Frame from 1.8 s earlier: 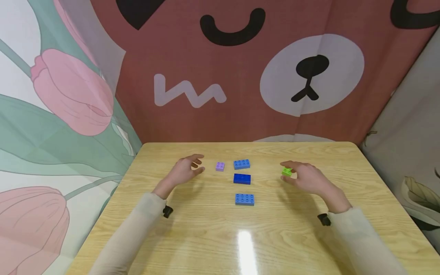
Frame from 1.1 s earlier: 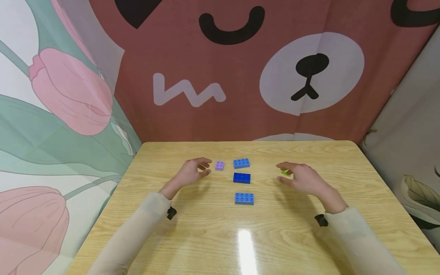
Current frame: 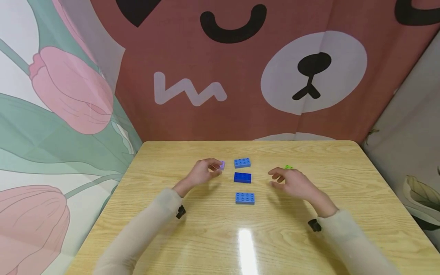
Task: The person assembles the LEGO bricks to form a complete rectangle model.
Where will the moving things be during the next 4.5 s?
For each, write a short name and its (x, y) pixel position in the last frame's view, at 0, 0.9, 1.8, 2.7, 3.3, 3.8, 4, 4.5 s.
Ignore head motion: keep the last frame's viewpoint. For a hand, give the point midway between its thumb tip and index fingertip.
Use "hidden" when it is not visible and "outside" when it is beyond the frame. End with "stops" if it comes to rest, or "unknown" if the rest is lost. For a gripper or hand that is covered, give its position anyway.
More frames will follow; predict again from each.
light blue 2x4 brick: (245, 198) (245, 198) (245, 198) (244, 198) (246, 198) (250, 196) (251, 195) (253, 193)
left hand: (224, 169) (231, 171) (234, 174) (238, 175) (238, 177) (236, 178) (234, 179) (232, 181)
right hand: (272, 179) (261, 188) (256, 194) (252, 198) (254, 199) (258, 197) (260, 197) (262, 193)

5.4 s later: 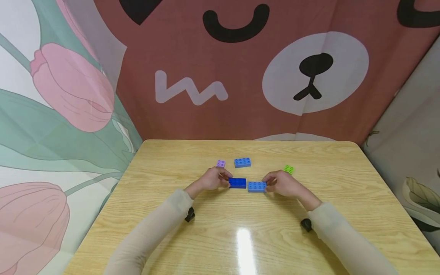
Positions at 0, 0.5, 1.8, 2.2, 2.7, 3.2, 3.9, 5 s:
right hand: (265, 187) (264, 185) (263, 176) (260, 169) (256, 165) (252, 160) (249, 160) (248, 164)

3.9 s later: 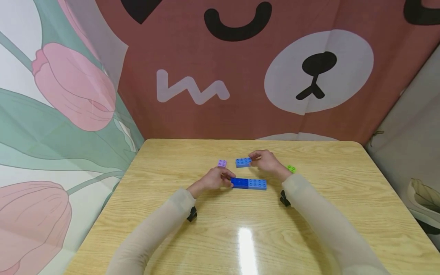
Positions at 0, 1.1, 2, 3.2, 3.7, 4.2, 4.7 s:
light blue 2x4 brick: (244, 163) (244, 164) (247, 165) (250, 177) stops
right hand: (251, 160) (250, 164) (254, 165) (257, 178) (257, 180) stops

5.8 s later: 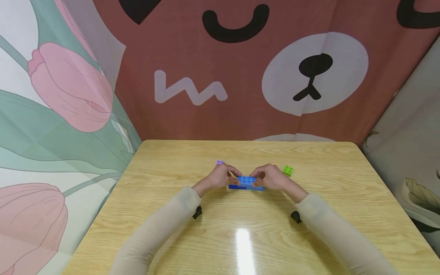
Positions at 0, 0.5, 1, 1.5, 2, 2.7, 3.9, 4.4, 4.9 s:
right hand: (253, 182) (253, 182) (253, 182) (252, 182) (253, 181) (261, 177) (284, 167) stops

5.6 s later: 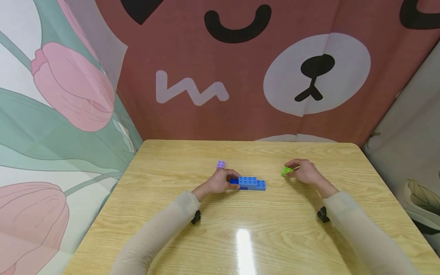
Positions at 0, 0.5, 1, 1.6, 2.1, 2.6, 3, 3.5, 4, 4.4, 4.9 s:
lime green 2x2 brick: (287, 171) (280, 169) (269, 173) (263, 180) stops
right hand: (288, 170) (281, 169) (270, 173) (263, 179) stops

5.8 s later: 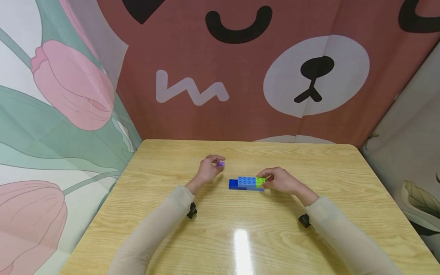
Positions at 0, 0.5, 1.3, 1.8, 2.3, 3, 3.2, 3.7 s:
purple 2x2 brick: (221, 163) (221, 166) (222, 170) (222, 171) (226, 174) (233, 180) stops
left hand: (226, 164) (225, 165) (224, 170) (225, 171) (228, 174) (235, 180) stops

